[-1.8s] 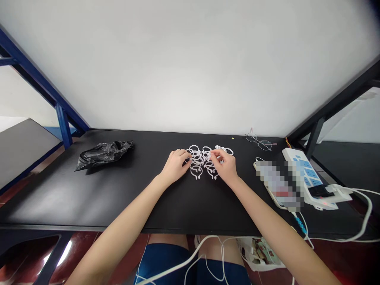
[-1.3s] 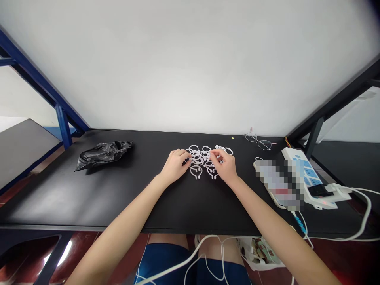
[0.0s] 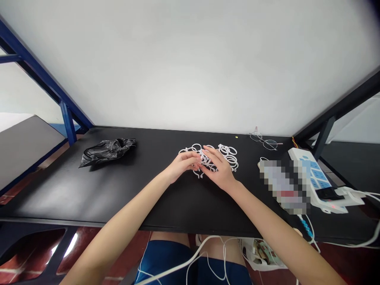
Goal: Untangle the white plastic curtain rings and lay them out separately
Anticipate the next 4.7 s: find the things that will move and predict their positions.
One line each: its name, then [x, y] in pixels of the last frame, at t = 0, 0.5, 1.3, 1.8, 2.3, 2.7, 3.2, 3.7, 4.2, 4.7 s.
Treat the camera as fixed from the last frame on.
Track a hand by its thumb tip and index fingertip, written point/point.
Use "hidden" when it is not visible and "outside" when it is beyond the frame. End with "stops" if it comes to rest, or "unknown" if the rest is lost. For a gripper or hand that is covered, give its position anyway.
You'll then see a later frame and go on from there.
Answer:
white plastic curtain ring: [200, 161] [207, 166] [215, 182] [213, 178] [213, 182] [208, 179] [204, 183] [202, 184] [198, 173] [163, 149]
left hand: [200, 158]/[201, 160] [208, 166]/[207, 168] [224, 198]/[214, 175] [217, 188]/[219, 181] [217, 182]/[215, 168] [217, 180]/[216, 164] [212, 185]/[215, 168] [211, 188]/[212, 171] [203, 177]/[206, 162] [170, 150]/[162, 147]
right hand: [203, 164]/[201, 151] [204, 165]/[204, 166] [223, 172]/[214, 178] [220, 164]/[214, 176] [222, 167]/[213, 177] [210, 169]/[202, 168] [209, 171]/[200, 167] [208, 174]/[198, 172] [205, 171]/[198, 162] [211, 158]/[208, 150]

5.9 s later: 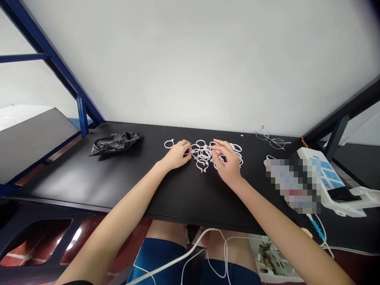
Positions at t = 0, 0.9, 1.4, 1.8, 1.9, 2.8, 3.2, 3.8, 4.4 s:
white plastic curtain ring: [189, 150] [200, 151] stops
left hand: [190, 154]/[191, 154] [203, 156]/[205, 148] [205, 158]/[205, 148] [206, 158]/[206, 146] [206, 158]/[206, 144] [204, 155]/[202, 147] [205, 157]/[203, 147] [207, 160]/[202, 148] [203, 155]/[200, 148]
right hand: [214, 152]/[210, 150] [206, 157]/[204, 152] [209, 155]/[205, 153] [209, 155]/[205, 154] [210, 155]/[206, 153] [209, 155]/[206, 152] [210, 155]/[206, 153] [210, 156]/[205, 154] [207, 157]/[204, 156]

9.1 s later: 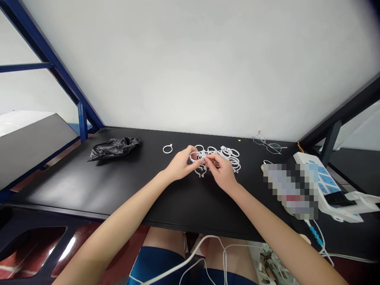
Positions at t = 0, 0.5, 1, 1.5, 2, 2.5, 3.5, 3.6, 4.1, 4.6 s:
white plastic curtain ring: [196, 157] [198, 158] [199, 159] [180, 146] [174, 150] [173, 150] hidden hidden hidden [173, 152]
white plastic curtain ring: hidden hidden hidden hidden hidden hidden [192, 153] [192, 153] [196, 150] [202, 156]
left hand: [203, 161]/[197, 156] [203, 164]/[202, 155] [205, 165]/[203, 158] [187, 147]/[181, 145] [180, 152]/[173, 149] [179, 149]/[173, 147] [185, 156]/[189, 157] [186, 155]/[190, 156] [191, 153]/[193, 152] [198, 159]/[198, 158]
right hand: [206, 159]/[204, 161] [206, 159]/[203, 158] [206, 160]/[202, 158] [207, 160]/[204, 159] [207, 160]/[204, 161] [207, 161]/[204, 162] [207, 161]/[204, 163] [207, 161]/[204, 162] [207, 160]/[204, 161] [204, 162]/[204, 151]

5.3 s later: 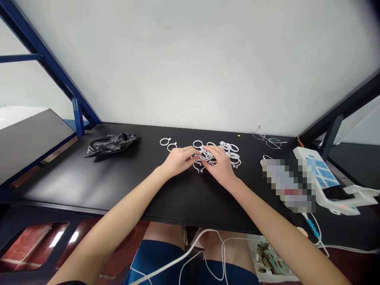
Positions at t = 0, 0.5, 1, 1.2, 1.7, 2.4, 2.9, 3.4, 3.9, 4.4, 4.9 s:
white plastic curtain ring: [201, 154] [202, 153] [202, 155] [201, 155] [201, 156] [201, 156] [201, 156] [200, 156] [200, 157] [175, 146] [174, 144]
left hand: [198, 156]/[199, 156] [199, 156]/[201, 155] [200, 156]/[203, 154] [200, 154]/[202, 154] [202, 153]/[201, 154] [202, 153]/[203, 153] [202, 153]/[203, 154] [201, 154]/[203, 155] [202, 154]/[202, 154] [178, 147]/[178, 148] [174, 147]/[174, 148]
right hand: [202, 158]/[200, 148] [201, 158]/[201, 149] [199, 159]/[201, 151] [198, 162]/[198, 153] [203, 153]/[203, 153] [204, 154]/[204, 153] [203, 155]/[203, 154] [203, 155]/[204, 154] [203, 155]/[203, 154] [205, 151]/[207, 153] [206, 151]/[207, 153]

